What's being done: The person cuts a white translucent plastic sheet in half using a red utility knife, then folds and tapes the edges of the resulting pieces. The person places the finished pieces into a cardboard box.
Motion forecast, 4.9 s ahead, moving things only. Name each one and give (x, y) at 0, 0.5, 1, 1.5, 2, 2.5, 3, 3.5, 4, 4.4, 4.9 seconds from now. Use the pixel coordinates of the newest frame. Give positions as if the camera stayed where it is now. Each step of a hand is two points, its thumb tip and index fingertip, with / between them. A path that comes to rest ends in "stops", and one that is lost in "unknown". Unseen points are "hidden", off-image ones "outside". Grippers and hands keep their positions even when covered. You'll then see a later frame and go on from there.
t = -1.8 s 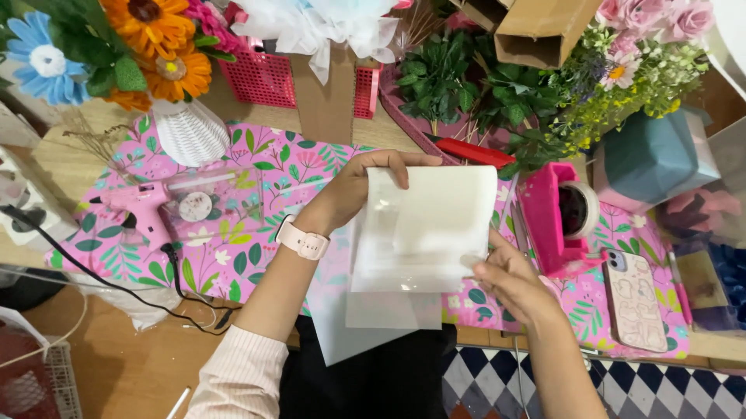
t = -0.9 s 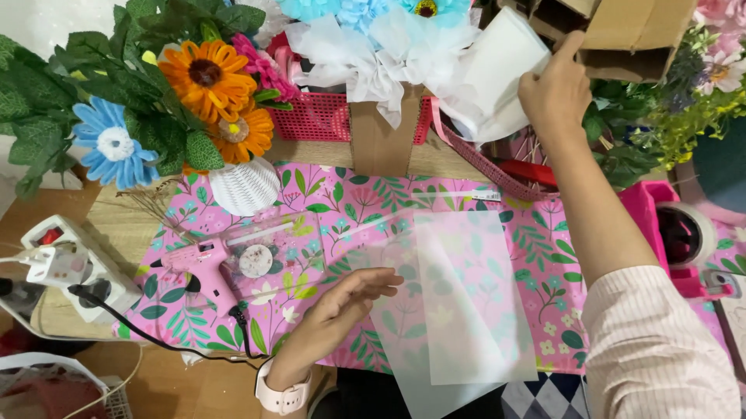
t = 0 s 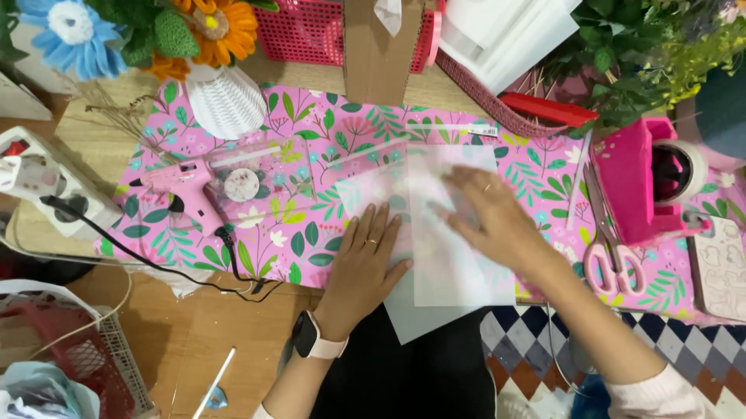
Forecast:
white translucent plastic sheet (top layer): (459, 226) (464, 225) (466, 223) (466, 224) (466, 224) (466, 225) (456, 224) (478, 153) (472, 210) (478, 208) (491, 200)
white translucent plastic sheet (bottom layer): (410, 244) (410, 244) (410, 244) (410, 244) (410, 244) (393, 247) (400, 232) (396, 232) (421, 240) (427, 244) (434, 244)
left hand: (411, 258)/(400, 219) (411, 259)/(394, 214) (410, 258)/(393, 216) (410, 259)/(394, 217) (408, 259)/(393, 217) (414, 270)/(409, 228) (307, 256)/(321, 225) (441, 270)/(440, 230) (443, 269)/(435, 230) (437, 239)/(422, 200) (438, 240)/(432, 203)
right hand: (445, 218)/(441, 182) (449, 308)/(432, 257) (445, 289)/(434, 248) (450, 285)/(437, 247) (448, 286)/(436, 247) (440, 322)/(432, 256) (466, 282)/(436, 262) (501, 246)/(486, 237) (515, 264)/(525, 234) (481, 268)/(476, 245) (490, 268)/(488, 242)

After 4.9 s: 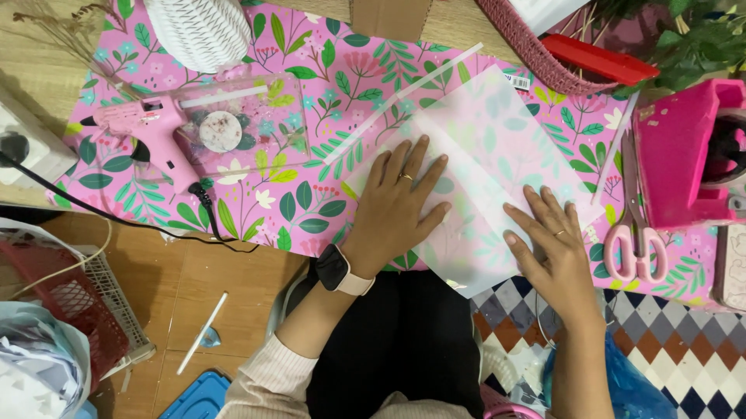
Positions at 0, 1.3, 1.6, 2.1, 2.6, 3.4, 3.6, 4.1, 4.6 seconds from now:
piece of clear tape: hidden hidden hidden hidden hidden hidden (741, 244) outside (482, 147)
left hand: (449, 202)/(446, 159) (448, 200)/(446, 157) (448, 200)/(446, 157) (440, 184)/(439, 143) (450, 165)/(454, 146) (448, 164)/(453, 145) (444, 167)/(447, 149) (440, 167)/(447, 149) (448, 168)/(454, 148)
right hand: (503, 237)/(504, 208) (507, 226)/(507, 200) (508, 225)/(507, 200) (588, 235)/(586, 209) outside (743, 239)/(743, 254) outside/(745, 249) outside (479, 152)/(492, 126)

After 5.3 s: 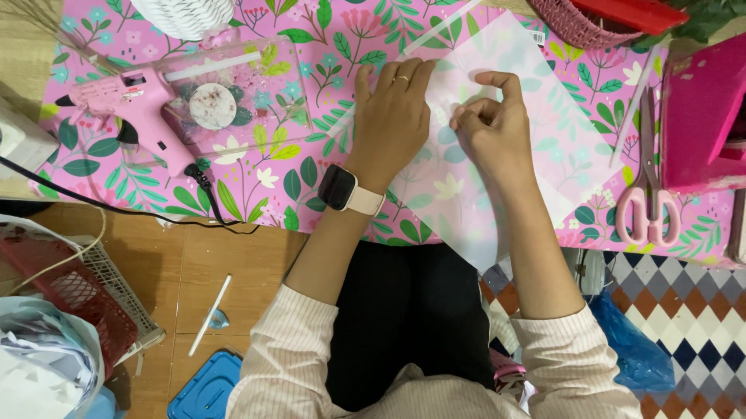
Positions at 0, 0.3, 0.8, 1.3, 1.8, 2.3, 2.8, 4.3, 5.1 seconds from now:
pink tape dispenser: (706, 116) (706, 116) (706, 116) (706, 116) (706, 116) (706, 116) (743, 111) outside outside
piece of clear tape: hidden hidden hidden hidden hidden hidden hidden (736, 182) (632, 183)
left hand: (415, 95)/(431, 61) (447, 93)/(426, 66) (442, 97)/(429, 62) (441, 97)/(427, 60) (432, 84)/(428, 61) (439, 92)/(427, 60) (440, 92)/(428, 59) (437, 91)/(427, 59) (439, 116)/(419, 68)
right hand: (467, 115)/(473, 83) (459, 115)/(473, 86) (449, 109)/(470, 84) (454, 127)/(484, 79) outside outside outside (737, 185)/(740, 196) (625, 189)/(679, 155)

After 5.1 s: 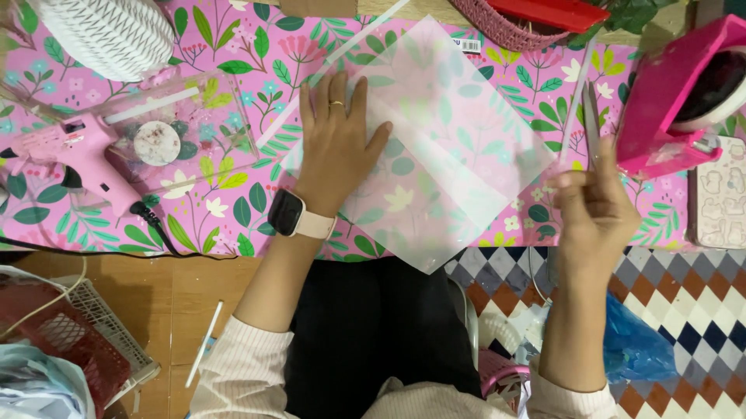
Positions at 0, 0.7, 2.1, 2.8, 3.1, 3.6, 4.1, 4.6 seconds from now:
piece of clear tape: (571, 170) (464, 177) hidden hidden hidden hidden hidden hidden
left hand: (387, 123)/(361, 80) (446, 161)/(423, 108) (447, 156)/(425, 107) (464, 193)/(434, 122) (447, 210)/(433, 122) (439, 213)/(445, 135) (460, 276)/(461, 224) (464, 278)/(465, 227)
right hand: (566, 176)/(609, 139) (458, 196)/(481, 146) (473, 244)/(441, 237) (460, 222)/(473, 202) (463, 224)/(474, 200) (468, 233)/(470, 224) (468, 236)/(466, 222) (495, 243)/(486, 225)

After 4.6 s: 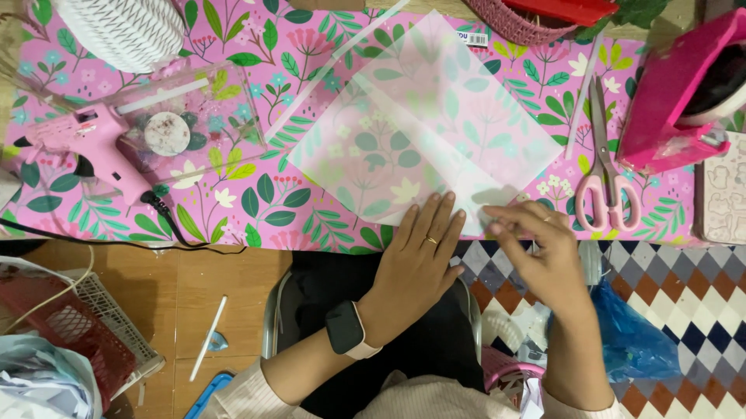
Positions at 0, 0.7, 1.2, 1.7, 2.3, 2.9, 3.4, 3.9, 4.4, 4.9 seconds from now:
pink tape dispenser: (681, 93) (681, 93) (691, 100) (684, 95) (657, 94) (660, 94) (662, 97) (658, 84) stops
piece of clear tape: hidden hidden hidden hidden hidden hidden (686, 157) (689, 162) (474, 148) (450, 151)
left hand: (464, 262)/(466, 211) (461, 257)/(460, 211) (460, 261)/(461, 214) (458, 262)/(458, 214) (459, 263)/(460, 217) (458, 261)/(459, 215) (460, 262)/(461, 217) (463, 253)/(464, 210) (466, 239)/(467, 195) (463, 234)/(463, 188)
right hand: (495, 227)/(487, 209) (722, 136)/(718, 152) (720, 135)/(713, 146) (707, 129)/(702, 143) (706, 125)/(702, 147) (706, 148)/(710, 161) (685, 150)/(679, 168) (678, 156)/(684, 162) (480, 172)/(471, 131) (456, 168)/(445, 134)

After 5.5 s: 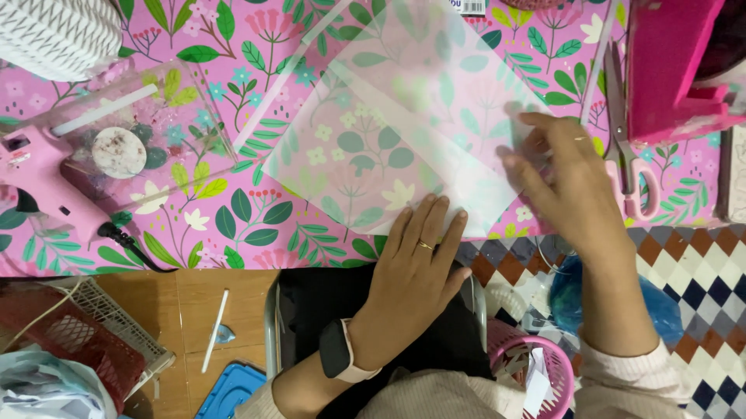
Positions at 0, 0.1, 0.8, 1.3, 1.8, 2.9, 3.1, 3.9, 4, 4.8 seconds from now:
white translucent plastic sheet (top layer): (450, 93) (448, 89) (438, 89) (428, 107) (415, 99) (422, 103) stops
white translucent plastic sheet (bottom layer): (373, 157) (373, 157) (361, 169) (361, 197) (362, 196) (379, 197) stops
piece of clear tape: hidden hidden hidden hidden hidden hidden hidden (720, 137) (724, 136) (502, 157)
left hand: (470, 264)/(466, 213) (480, 263)/(473, 204) (451, 167)/(458, 121) (460, 165)/(480, 137) (465, 150)/(478, 143) (490, 162)/(492, 145) (490, 163)/(493, 145) (489, 161)/(491, 145) (489, 161)/(493, 146) (473, 142)/(493, 145)
right hand: (512, 163)/(525, 121) (536, 156)/(559, 125) (515, 176)/(551, 129) (535, 148)/(572, 119) (497, 171)/(489, 165) (745, 101)/(737, 122) outside/(729, 127) (718, 136)/(714, 150) (722, 139)/(716, 150) (512, 159)/(511, 152)

